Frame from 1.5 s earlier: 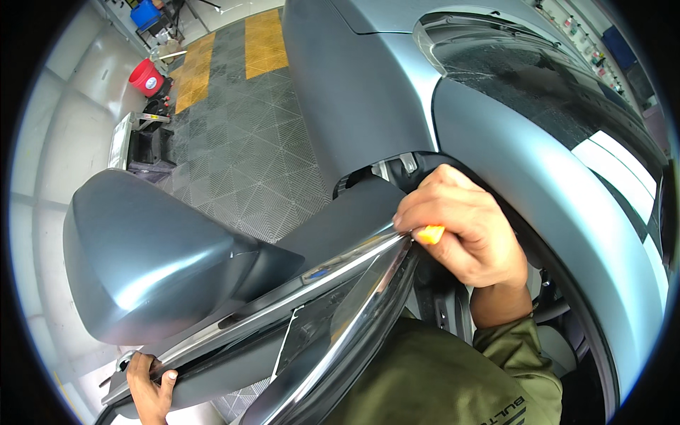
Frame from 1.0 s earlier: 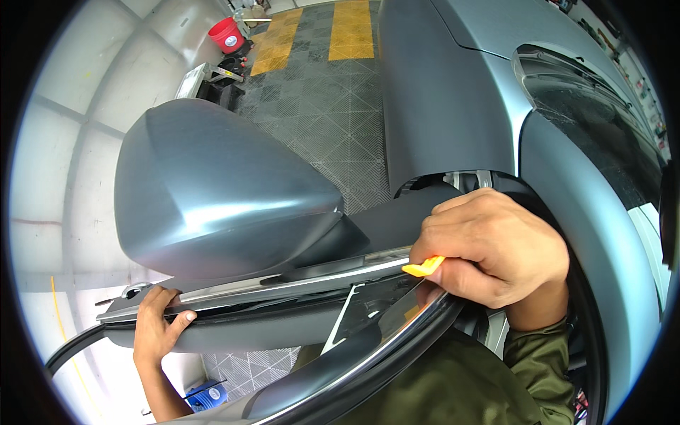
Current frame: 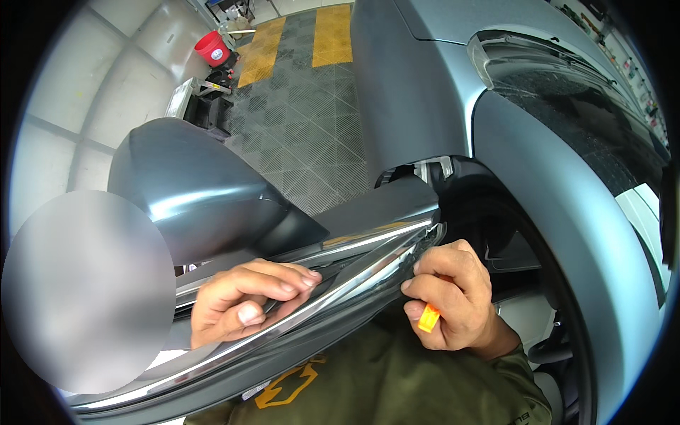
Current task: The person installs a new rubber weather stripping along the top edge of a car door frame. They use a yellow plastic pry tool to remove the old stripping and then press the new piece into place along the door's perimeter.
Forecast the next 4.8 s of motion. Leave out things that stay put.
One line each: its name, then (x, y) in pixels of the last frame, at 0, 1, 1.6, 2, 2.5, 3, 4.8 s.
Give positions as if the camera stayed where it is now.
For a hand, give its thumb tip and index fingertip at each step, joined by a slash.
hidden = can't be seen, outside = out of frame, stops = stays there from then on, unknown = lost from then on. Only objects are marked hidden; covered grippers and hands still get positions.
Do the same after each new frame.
yellow plastic pry tool: (429, 317) (435, 301) (461, 262) (437, 267) (430, 254) (426, 253) (434, 243)
left hand: (252, 313)/(290, 293) (299, 280)/(353, 253) (390, 266)/(405, 227) (395, 265)/(411, 224) (397, 244)/(415, 223) (406, 234)/(413, 218) (395, 243)/(386, 237)
right hand: (403, 297)/(406, 280) (397, 280)/(397, 253) (461, 277)/(462, 239) (440, 290)/(446, 240) (420, 274)/(441, 235) (412, 267)/(437, 237) (426, 259)/(440, 224)

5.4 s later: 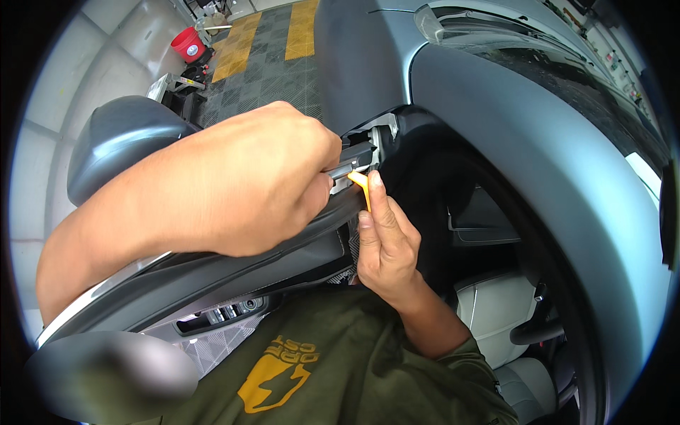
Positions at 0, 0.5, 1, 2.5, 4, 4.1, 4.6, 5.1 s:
yellow plastic pry tool: (368, 198) (370, 200) (379, 202) outside outside outside (264, 408) (383, 366)
left hand: (307, 184)/(310, 175) (305, 192)/(313, 173) (180, 173)/(227, 160) outside outside outside (260, 410)/(261, 403) (368, 370)/(375, 357)
right hand: (361, 213)/(370, 172) (371, 226)/(368, 178) (378, 224)/(382, 178) outside outside outside (391, 400)/(392, 396) (468, 322)/(469, 319)

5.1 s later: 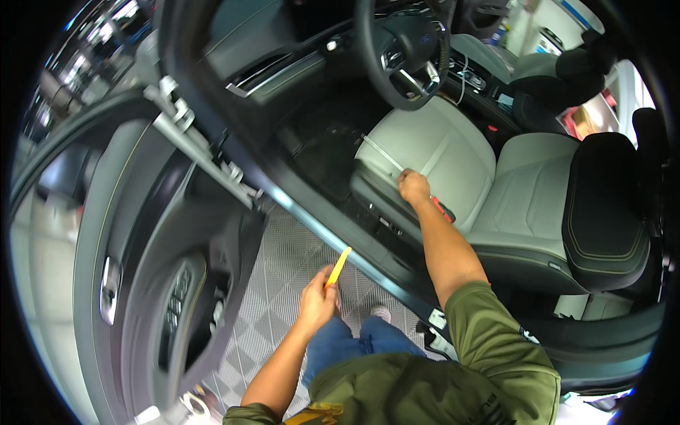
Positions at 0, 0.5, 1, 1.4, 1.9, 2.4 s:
yellow plastic pry tool: (338, 268) (382, 158) (374, 160) stops
left hand: (334, 288)/(330, 271) (373, 170)/(376, 161) (316, 272)/(313, 263) outside outside outside
right hand: (400, 178)/(402, 177) (396, 181)/(401, 181) (349, 237)/(347, 239) (292, 343)/(291, 344) outside/(232, 424) (189, 419)/(188, 416)

